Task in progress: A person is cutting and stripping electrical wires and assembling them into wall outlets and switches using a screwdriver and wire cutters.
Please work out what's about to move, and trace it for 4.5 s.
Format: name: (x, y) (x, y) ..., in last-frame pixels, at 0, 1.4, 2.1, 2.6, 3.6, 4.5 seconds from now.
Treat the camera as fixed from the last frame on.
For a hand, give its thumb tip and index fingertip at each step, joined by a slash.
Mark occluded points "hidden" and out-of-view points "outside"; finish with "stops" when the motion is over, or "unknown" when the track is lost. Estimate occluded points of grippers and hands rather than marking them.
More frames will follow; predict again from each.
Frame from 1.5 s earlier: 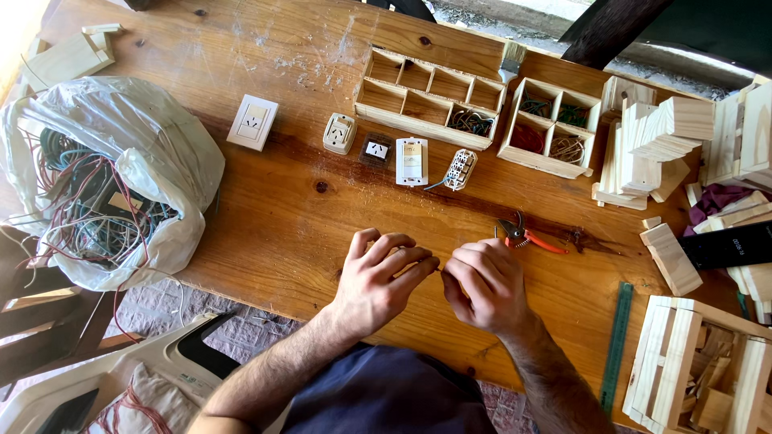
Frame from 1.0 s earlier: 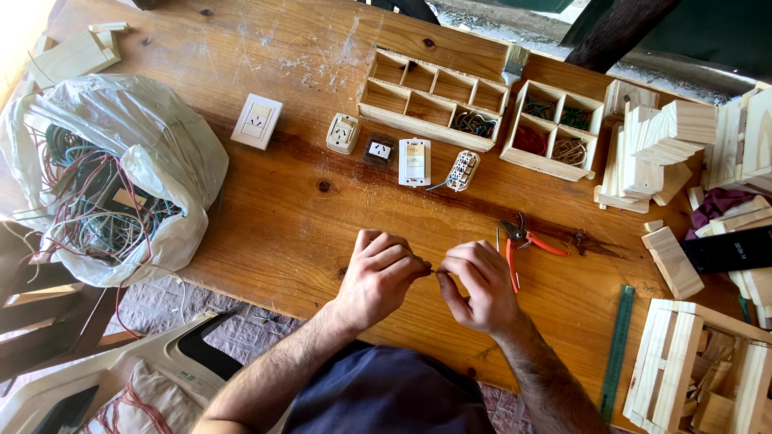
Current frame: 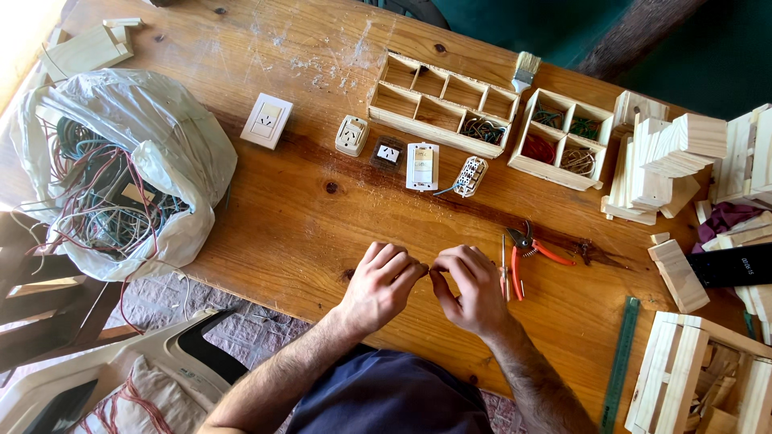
short blue wire: hidden (427, 261) (442, 275) stops
dark translucent wall outlet: (387, 153) (387, 153) (387, 153) (393, 170) (415, 251) (434, 354)
red-handled screwdriver: (504, 270) (504, 270) (504, 270) (536, 264) (537, 321) hidden
left hand: (428, 267)/(420, 274) (416, 243)/(416, 239) (385, 166)/(374, 139) (378, 184)/(389, 149) (390, 248)/(433, 215) (412, 283)/(472, 278)
right hand: (430, 268)/(434, 271) (431, 268)/(431, 263) (468, 274)/(473, 269) (499, 283)/(512, 274) (488, 292)/(489, 285) (498, 349)/(506, 333)

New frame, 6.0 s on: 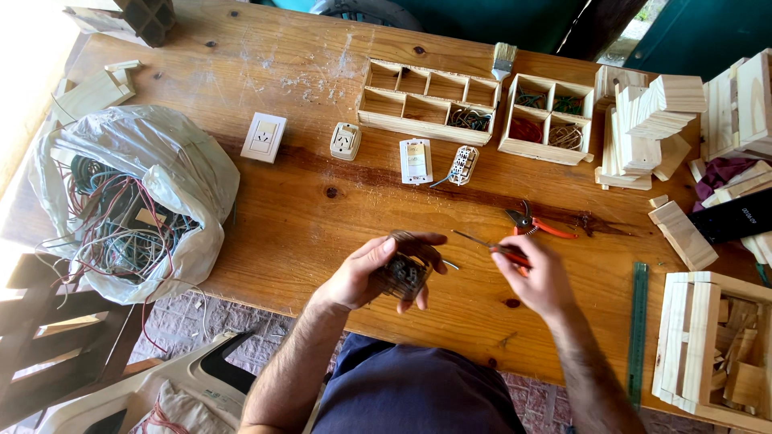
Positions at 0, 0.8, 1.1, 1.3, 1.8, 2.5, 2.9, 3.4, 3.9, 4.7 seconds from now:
short blue wire: (449, 264) (444, 251) (483, 256) (486, 294) (461, 285) (465, 282) (462, 290) (472, 277) (459, 272) (437, 266)
dark translucent wall outlet: (404, 276) (400, 255) (411, 257) (418, 260) (417, 255) (420, 258) (421, 259) (426, 262) (418, 262) (411, 250)
red-handled screwdriver: (495, 247) (450, 234) (450, 234) (450, 234) (450, 234) (450, 234) (450, 234) (450, 234) (450, 234) (477, 249)
left hand: (392, 243)/(442, 239) (387, 232)/(425, 221) (400, 233)/(440, 222) (407, 242)/(449, 228) (407, 244)/(447, 222) (413, 253)/(446, 222) (413, 259)/(445, 223) (426, 270)/(445, 227) (413, 254)/(441, 224) (421, 274)/(418, 216)
right hand: (493, 255)/(498, 243) (450, 257)/(452, 255) (460, 284)/(471, 248) (476, 294)/(471, 286) (459, 285)/(455, 274) (457, 281)/(454, 271) (447, 283)/(456, 275) (452, 260)/(465, 279) (450, 271)/(450, 260) (482, 261)/(487, 251)

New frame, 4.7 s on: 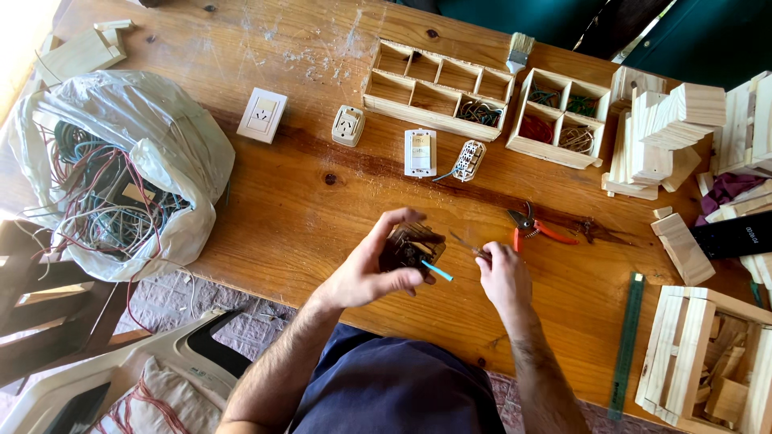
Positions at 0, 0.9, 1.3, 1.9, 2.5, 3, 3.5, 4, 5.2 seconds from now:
short blue wire: (437, 270) (437, 306) (433, 311) (427, 306) (421, 301) (422, 303) (419, 300) (414, 274) (417, 271)
dark translucent wall outlet: (411, 251) (419, 270) (417, 273) (413, 270) (412, 267) (412, 269) (411, 267) (409, 272) (403, 262)
red-handled screwdriver: (478, 252) (507, 297) (504, 299) (495, 300) (495, 298) (495, 299) (494, 297) (498, 299) (468, 290)
left hand: (420, 277)/(421, 216) (432, 293)/(428, 279) (426, 298)/(424, 283) (427, 296)/(419, 279) (423, 294)/(416, 278) (424, 294)/(416, 279) (420, 295)/(419, 274) (414, 288)/(413, 267) (411, 279)/(408, 265)
right hand: (480, 261)/(485, 251) (500, 307)/(501, 294) (497, 307)/(500, 292) (493, 306)/(495, 293) (491, 304)/(492, 292) (489, 307)/(493, 294) (490, 304)/(480, 299) (473, 312)/(489, 296) (468, 303)/(478, 290)

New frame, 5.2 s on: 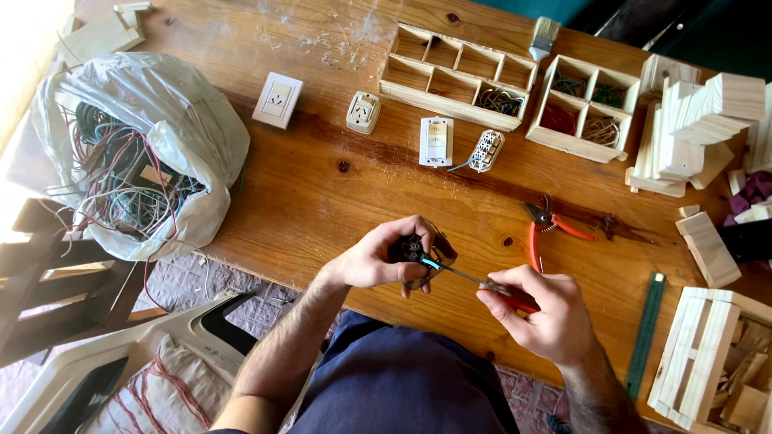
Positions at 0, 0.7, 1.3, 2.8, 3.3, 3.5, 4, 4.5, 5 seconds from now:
red-handled screwdriver: (486, 285) (477, 281) (476, 288) (466, 283) (475, 286) (463, 286) (474, 284) (475, 286) (467, 288)
right hand: (482, 297)/(493, 284) (465, 291)/(480, 270) (460, 307)/(472, 280) (471, 281)/(475, 306) (462, 290)/(477, 279) (463, 289)/(468, 305) (461, 289)/(472, 274) (454, 306)/(471, 270) (457, 301)/(474, 286)

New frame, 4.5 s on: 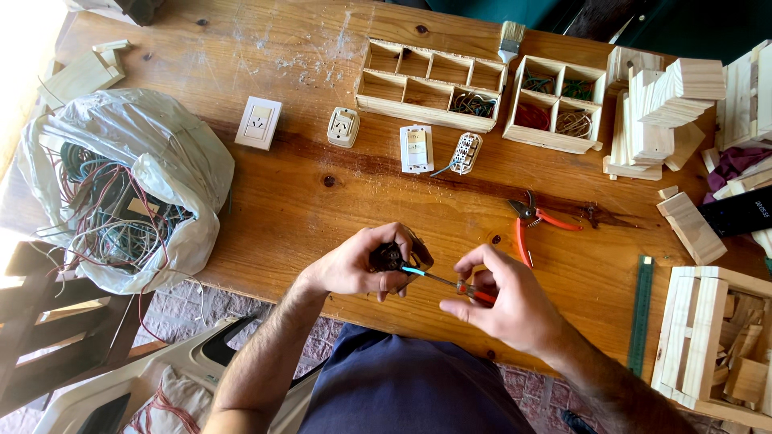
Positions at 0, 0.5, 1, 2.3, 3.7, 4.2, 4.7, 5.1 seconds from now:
short blue wire: (413, 270) (400, 266) (404, 267) (410, 256) (408, 267) (414, 293) (407, 270) (378, 231)
dark translucent wall outlet: (397, 256) (388, 257) (390, 258) (389, 250) (388, 252) (389, 274) (390, 261) (394, 258)
red-handled screwdriver: (462, 287) (458, 290) (460, 298) (448, 281) (446, 287) (450, 309) (452, 315) (475, 252)
left hand: (405, 281)/(408, 262) (399, 281)/(395, 260) (399, 279)/(394, 261) (400, 274)/(395, 257) (404, 278)/(396, 258) (401, 301)/(398, 277) (402, 287)/(396, 264) (384, 261)/(393, 241)
right hand: (443, 309)/(458, 272) (445, 303)/(459, 287) (444, 298)/(453, 277) (439, 291)/(448, 293) (433, 307)/(444, 280) (439, 313)/(456, 318) (442, 297)/(458, 304) (468, 253)/(472, 246)

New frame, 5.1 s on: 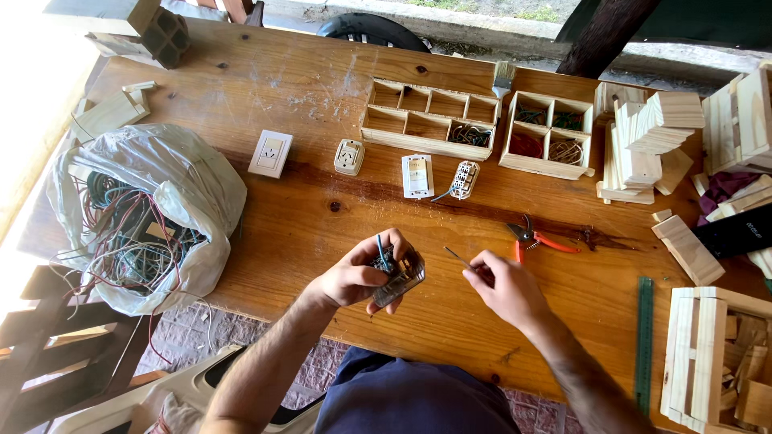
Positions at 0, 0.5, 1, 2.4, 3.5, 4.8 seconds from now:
short blue wire: (381, 251) (430, 275) (458, 269) (397, 237) (412, 265) (403, 259)
dark translucent wall outlet: (397, 276) (417, 277) (414, 256) (405, 262) (405, 272) (381, 257)
red-handled screwdriver: (472, 268) (467, 255) (467, 255) (478, 258) (462, 294) (457, 258)
left hand: (387, 279)/(396, 260) (424, 295)/(425, 280) (428, 268)/(437, 251) (400, 261)/(405, 253) (406, 282)/(410, 268) (390, 270)/(387, 231)
right hand: (469, 275)/(473, 268) (473, 271)/(479, 259) (439, 270)/(438, 264) (481, 268)/(478, 262) (459, 308)/(467, 291) (460, 268)/(462, 255)

